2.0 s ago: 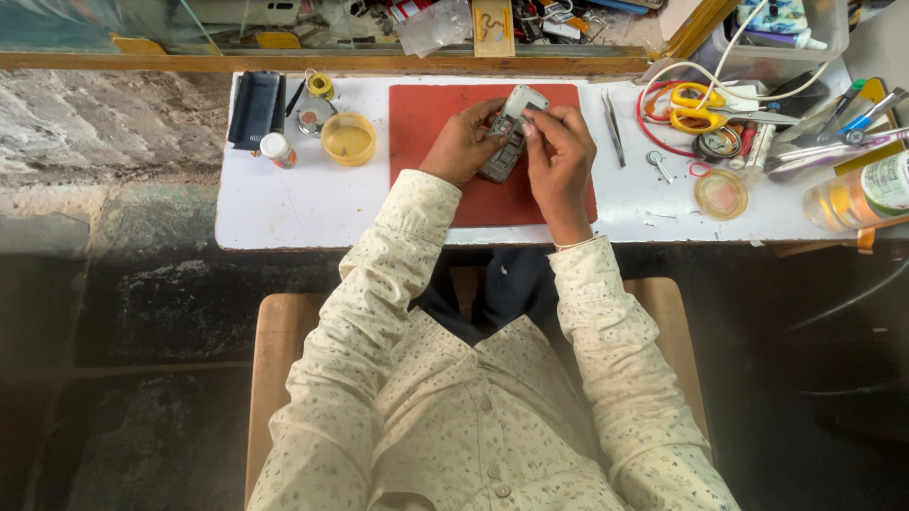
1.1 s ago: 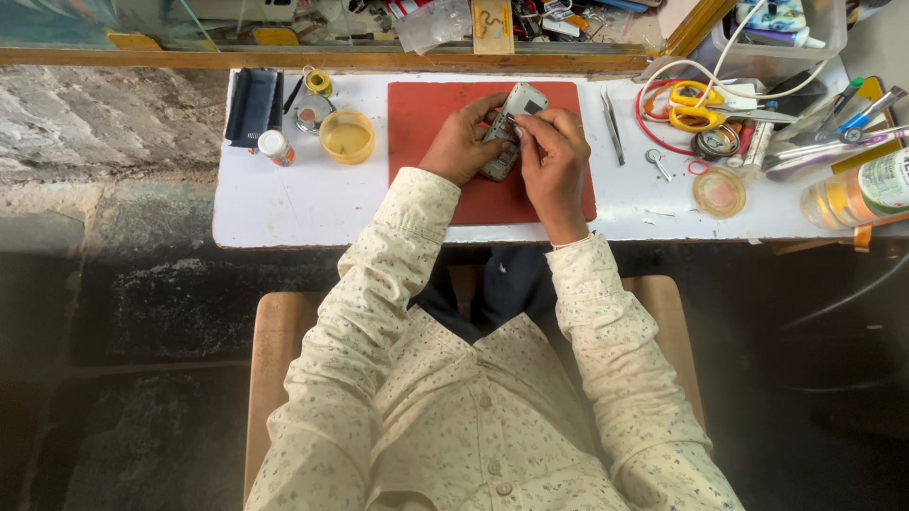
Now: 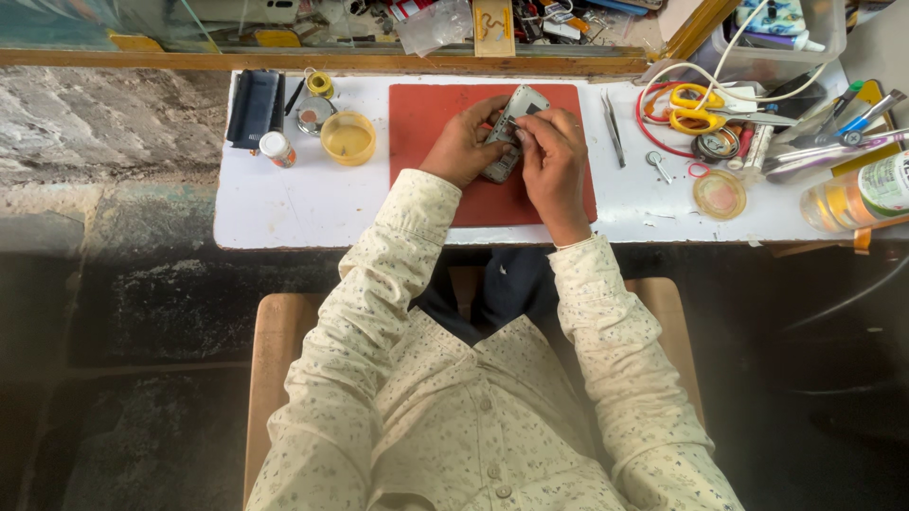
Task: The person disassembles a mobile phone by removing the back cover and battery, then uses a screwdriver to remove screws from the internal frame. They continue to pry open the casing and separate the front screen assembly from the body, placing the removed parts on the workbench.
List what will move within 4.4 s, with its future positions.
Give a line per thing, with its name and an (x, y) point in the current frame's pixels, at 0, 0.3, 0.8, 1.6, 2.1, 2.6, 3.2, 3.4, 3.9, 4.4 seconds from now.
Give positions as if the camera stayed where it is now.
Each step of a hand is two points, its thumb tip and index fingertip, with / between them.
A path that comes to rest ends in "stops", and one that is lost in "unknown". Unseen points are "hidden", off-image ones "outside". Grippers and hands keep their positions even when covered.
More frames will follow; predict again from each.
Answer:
small flat metal pry blade: (516, 125) (521, 121) (557, 119) (556, 118) (559, 120) (547, 120) (522, 121) stops
left hand: (510, 147)/(512, 97) (510, 144)/(514, 95) (515, 123)/(505, 132) (506, 136)/(515, 123) (501, 126)/(514, 113) (501, 126)/(509, 113) stops
right hand: (522, 130)/(519, 119) (531, 123)/(528, 115) (543, 112)/(549, 104) (542, 108)/(551, 103) (545, 111)/(551, 105) (540, 120)/(542, 114) (526, 128)/(527, 113) (526, 128)/(527, 113) (524, 127)/(526, 115) (531, 123)/(533, 114)

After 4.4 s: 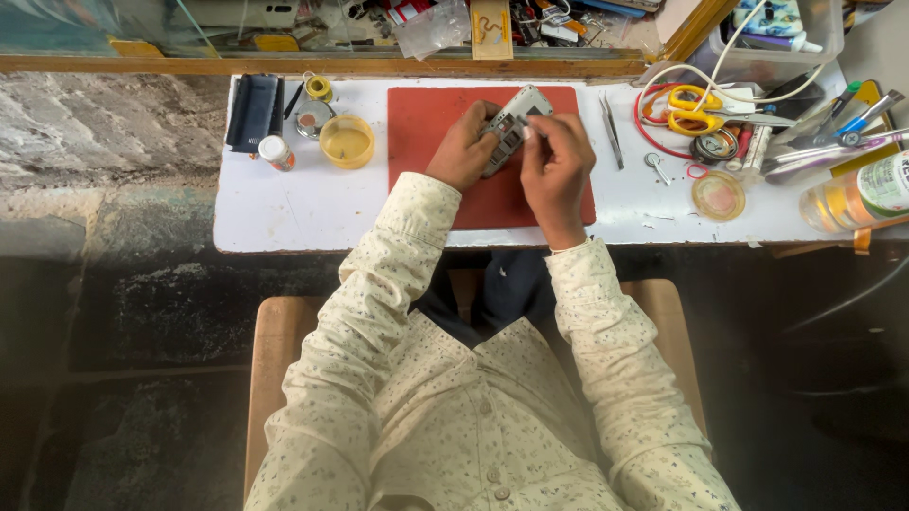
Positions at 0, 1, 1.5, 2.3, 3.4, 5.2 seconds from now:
white-grey mobile phone: (511, 131) (514, 135) (517, 137) (521, 139) (524, 136) (507, 150)
small flat metal pry blade: (523, 122) (548, 121) (554, 120) (557, 122) (558, 122) (544, 125)
left hand: (497, 131)/(501, 119) (507, 138)/(511, 110) (505, 152)/(504, 118) (519, 149)/(504, 137) (508, 149)/(501, 139) outside
right hand: (529, 129)/(530, 120) (534, 115)/(542, 113) (539, 112)/(547, 109) (542, 115)/(549, 111) (543, 113)/(550, 110) (532, 122)/(537, 117)

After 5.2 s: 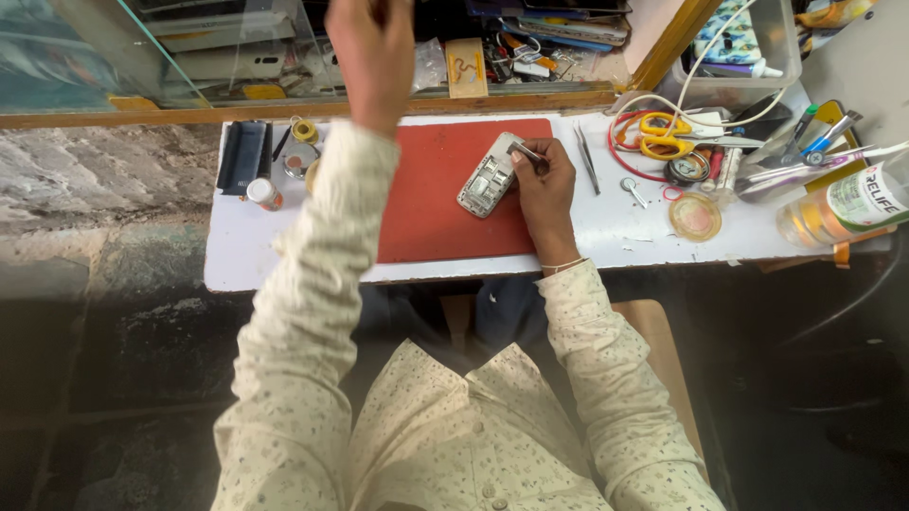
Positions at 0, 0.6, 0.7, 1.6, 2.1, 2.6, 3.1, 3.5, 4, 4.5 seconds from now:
white-grey mobile phone: (491, 176) (493, 169) (492, 165) (492, 173) (503, 175) (504, 176) (506, 174) (467, 134) (491, 135) (500, 139)
small flat metal pry blade: (525, 152) (541, 149) (547, 147) (541, 149) (546, 148) (547, 150) (550, 147) (534, 155) (557, 156) (569, 157)
left hand: outside (481, 145)/(503, 143) (475, 144)/(497, 139) (468, 140)/(502, 139) (487, 142)/(512, 144) (487, 140)/(513, 145) (488, 139)/(511, 142) (446, 124)/(432, 101) (467, 131)/(449, 118) (476, 139)/(457, 132)
right hand: (514, 149)/(518, 145) (531, 150)/(536, 144) (537, 145)/(542, 136) (536, 148)/(536, 145) (538, 151)/(539, 149) (540, 151)/(541, 149) (542, 147)/(544, 144) (525, 157)/(527, 154) (547, 155)/(558, 145) (558, 151)/(569, 143)

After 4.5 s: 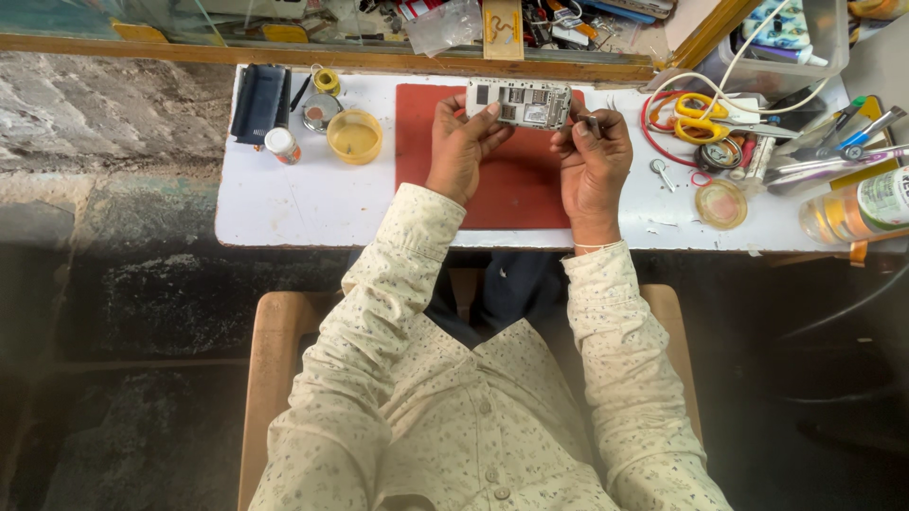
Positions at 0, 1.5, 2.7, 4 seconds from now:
white-grey mobile phone: (518, 104) (482, 180) (490, 189) (488, 193)
small flat metal pry blade: (591, 126) (786, 209) (803, 219) (803, 219)
blue-grey precision screwdriver: (871, 129) (871, 129) (871, 129) (873, 157)
metal tweezers: (617, 132) (617, 132) (652, 132) (665, 154)
left hand: (492, 104)/(472, 96) (474, 211)/(463, 155) (456, 212)/(457, 169) (453, 219)/(454, 169)
right hand: (580, 119)/(592, 110) (790, 215)/(791, 209) (646, 151)/(651, 147) (853, 159)/(864, 143)

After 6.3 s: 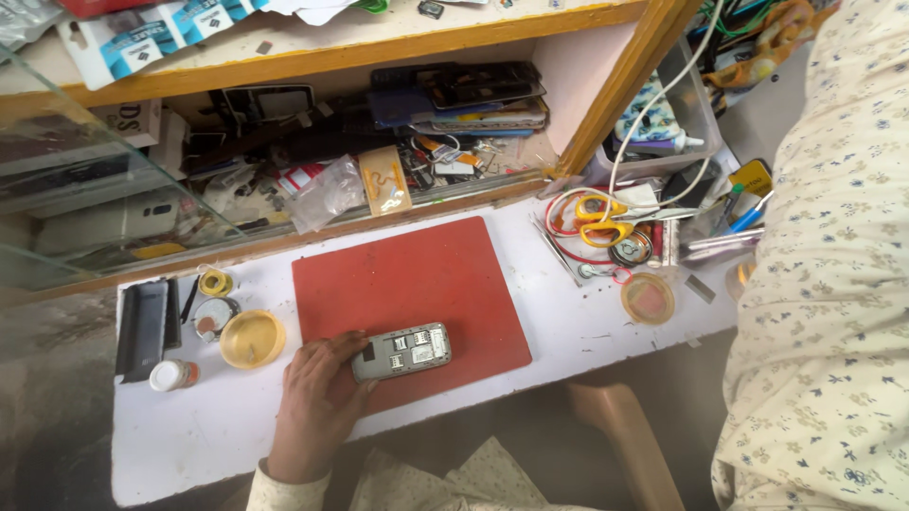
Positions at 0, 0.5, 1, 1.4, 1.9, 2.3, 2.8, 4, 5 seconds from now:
blue-grey precision screwdriver: hidden hidden (523, 333) (543, 349) (506, 376) (508, 362) (500, 339) (465, 285) (462, 294)
left hand: (371, 383)/(361, 341) (374, 386)/(369, 342) (392, 383)/(367, 332) (391, 380)/(370, 336) (393, 381)/(375, 334) (393, 381)/(376, 337) (394, 383)/(376, 339) (395, 376)/(369, 328) (397, 376)/(371, 327)

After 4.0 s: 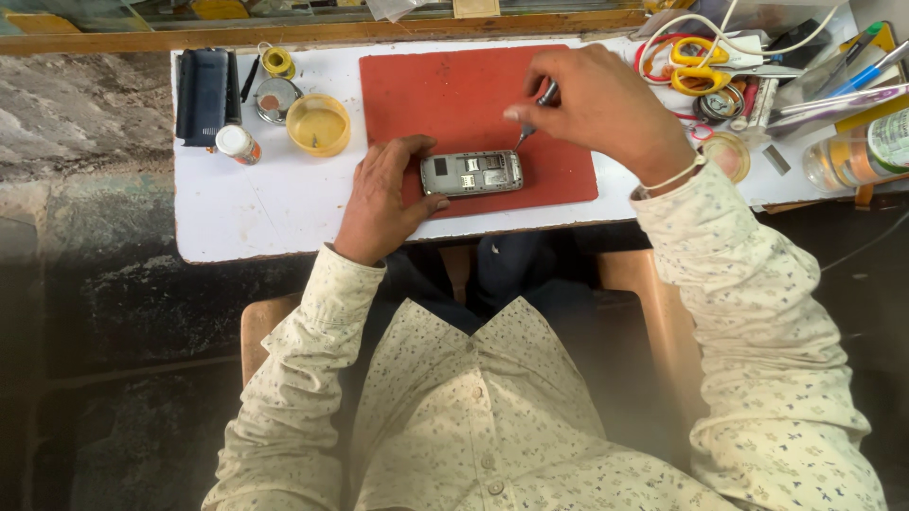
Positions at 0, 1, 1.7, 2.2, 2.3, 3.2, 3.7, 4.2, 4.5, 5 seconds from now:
blue-grey precision screwdriver: (538, 109) (538, 112) (540, 114) (545, 131) (551, 130) (566, 123) (590, 145) (567, 180) (522, 182) (486, 202)
left hand: (445, 205)/(428, 145) (446, 205)/(430, 145) (445, 203)/(428, 143) (446, 204)/(429, 143) (447, 204)/(429, 143) (445, 183)/(424, 148) (449, 204)/(428, 152) stops
right hand: (522, 113)/(538, 100) (524, 114)/(533, 94) (525, 126)/(540, 97) (543, 141)/(536, 119) (543, 141)/(538, 117) (560, 125)/(587, 98) (588, 142)/(623, 110) (555, 189)/(596, 165) (515, 192)/(548, 165) (482, 212)/(503, 186)

